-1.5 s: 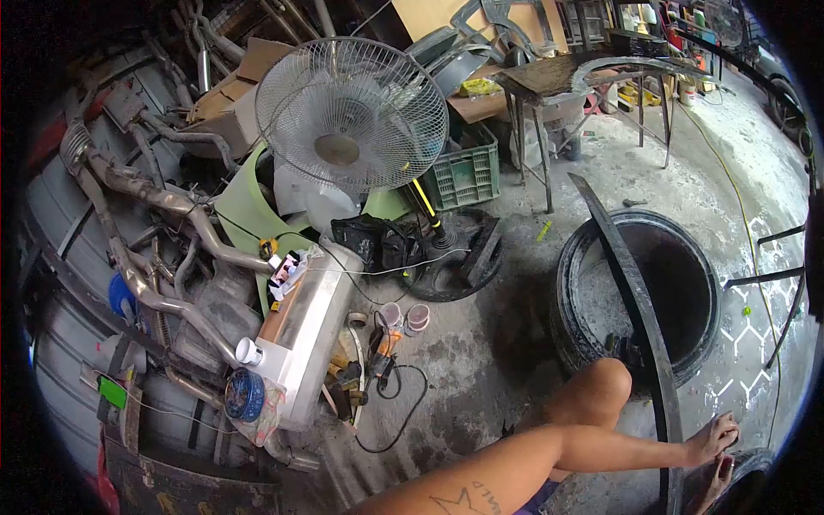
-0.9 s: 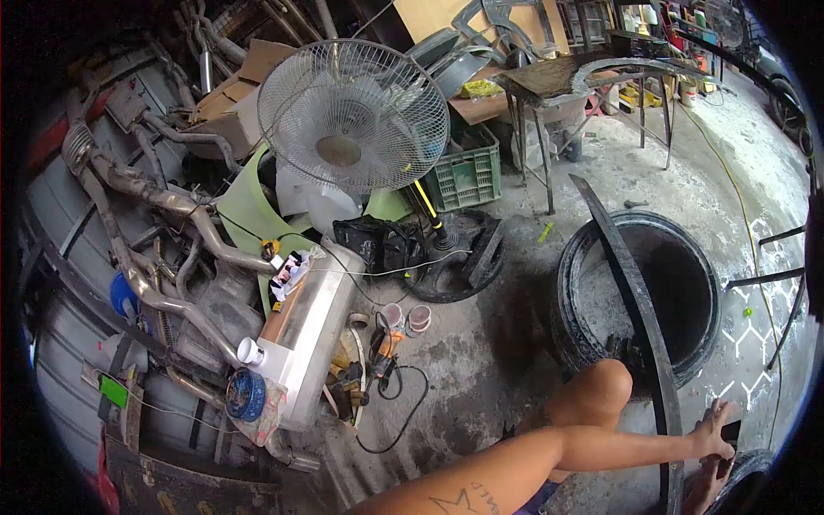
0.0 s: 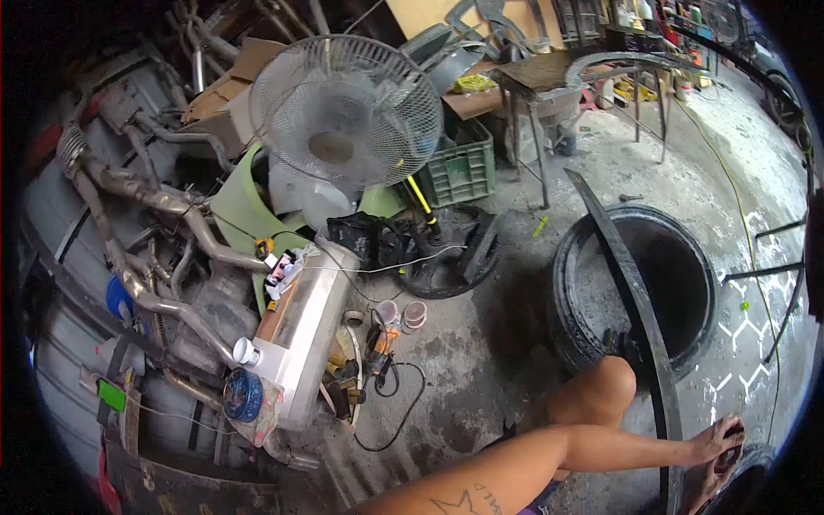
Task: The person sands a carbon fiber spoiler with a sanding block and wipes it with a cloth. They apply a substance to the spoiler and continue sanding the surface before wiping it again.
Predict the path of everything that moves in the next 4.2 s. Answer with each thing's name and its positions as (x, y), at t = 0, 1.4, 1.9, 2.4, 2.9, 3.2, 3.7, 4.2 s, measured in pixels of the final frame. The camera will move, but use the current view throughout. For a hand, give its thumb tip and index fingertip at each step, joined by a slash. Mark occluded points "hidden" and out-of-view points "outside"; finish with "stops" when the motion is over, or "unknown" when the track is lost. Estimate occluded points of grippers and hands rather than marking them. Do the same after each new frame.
long carbon fiber spoiler: (666, 412) (666, 412) (668, 494) (664, 486) (661, 488) (657, 501) (661, 494) (663, 497)
small black sanding block: (730, 449) hidden (694, 480) outside outside hidden hidden hidden

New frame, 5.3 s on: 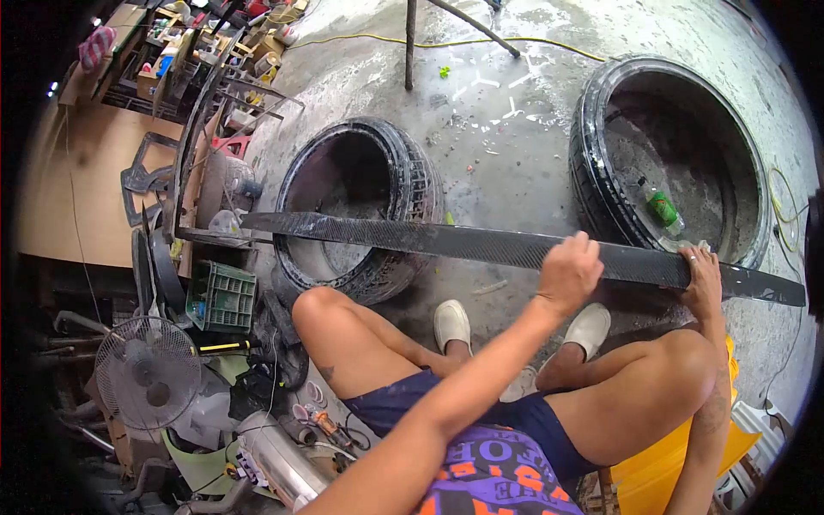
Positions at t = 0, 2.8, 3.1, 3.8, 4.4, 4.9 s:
long carbon fiber spoiler: (502, 248) hidden hidden (494, 250) (513, 250) (553, 254)

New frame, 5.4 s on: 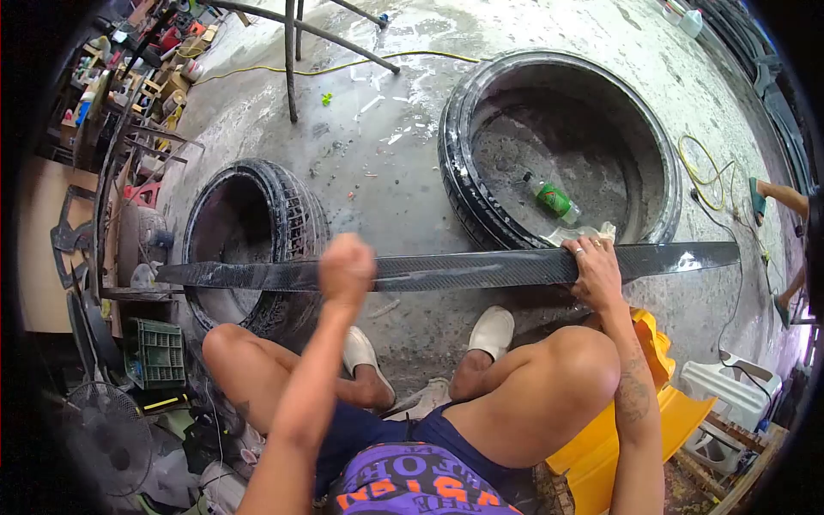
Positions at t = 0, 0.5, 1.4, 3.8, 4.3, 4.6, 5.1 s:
long carbon fiber spoiler: (438, 272) (411, 271) (384, 272) hidden (346, 249) (332, 250) (340, 260)
left hand: (385, 245)/(380, 254) (327, 243)/(326, 250) (459, 254)/(454, 257) unknown

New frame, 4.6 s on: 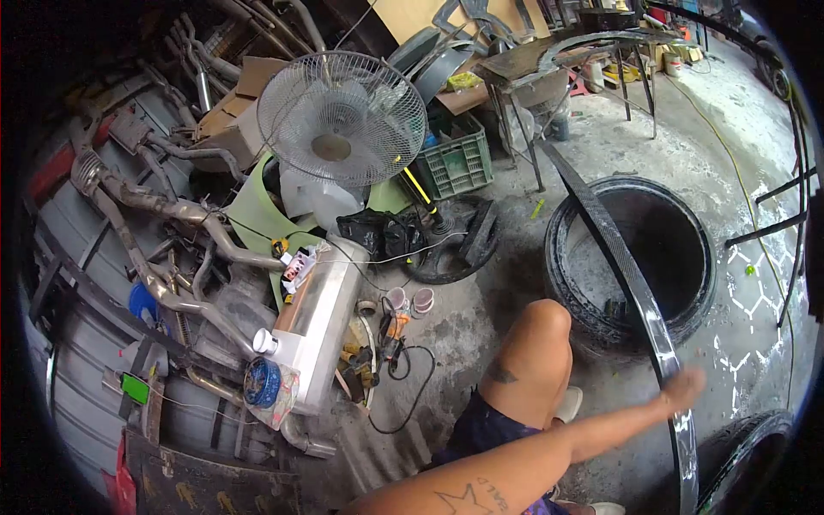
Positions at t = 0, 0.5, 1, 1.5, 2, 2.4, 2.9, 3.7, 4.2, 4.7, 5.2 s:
long carbon fiber spoiler: (669, 373) (661, 381) (681, 459) (681, 453) (678, 446) (676, 445) (675, 444) (671, 428) (672, 424) (671, 423) (665, 401)
left hand: (695, 389)/(694, 389) (700, 420)/(696, 421) (699, 428)/(694, 425) (702, 412)/(696, 411) (701, 404)/(694, 401) (699, 396)/(692, 394) (697, 404)/(691, 401) (703, 477)/(703, 473) (705, 467)/(703, 465) (700, 475)/(697, 474) (696, 443)/(693, 443)
right hand: outside/(703, 514) outside stops

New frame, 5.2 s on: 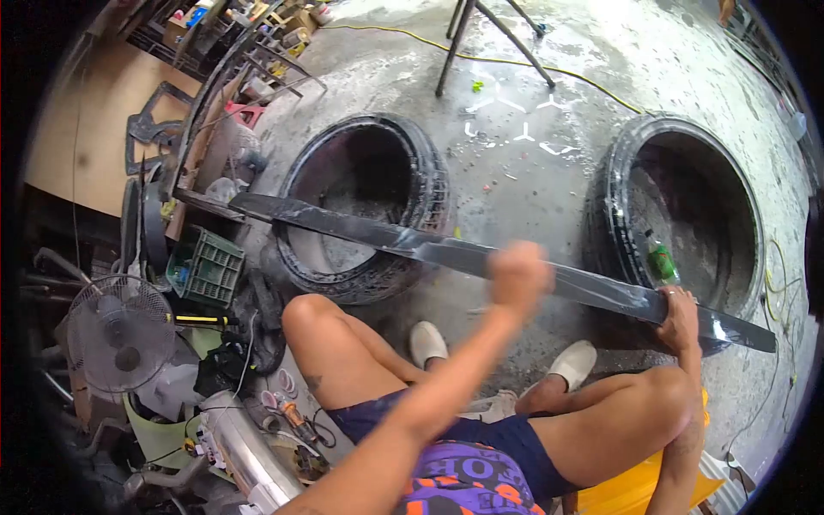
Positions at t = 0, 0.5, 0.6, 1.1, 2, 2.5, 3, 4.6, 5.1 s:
long carbon fiber spoiler: (479, 261) (502, 267) (485, 260) (489, 240) (394, 250) (386, 257) (412, 252) hidden hidden
small black sanding block: hidden hidden hidden hidden (431, 308) (436, 319) (472, 240) hidden hidden
left hand: (536, 261)/(531, 266) (484, 242)/(479, 249) (565, 269)/(560, 272) (400, 246)/(399, 252) (430, 256)/(439, 273) (424, 270)/(430, 287) (335, 399)/(338, 392) unknown
right hand: (661, 320)/(663, 293) (657, 318)/(664, 293) (655, 317)/(664, 292) (661, 303)/(676, 279) (422, 318)/(434, 293) (435, 323)/(435, 305) (467, 252)/(484, 236) unknown

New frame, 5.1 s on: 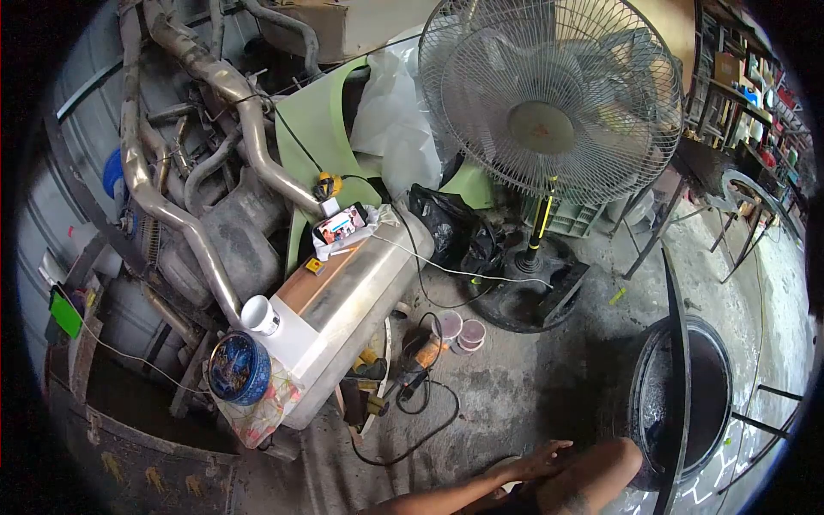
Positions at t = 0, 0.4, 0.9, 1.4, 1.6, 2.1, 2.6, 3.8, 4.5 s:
long carbon fiber spoiler: hidden hidden (673, 482) (673, 482) (672, 483) (667, 497) outside outside outside

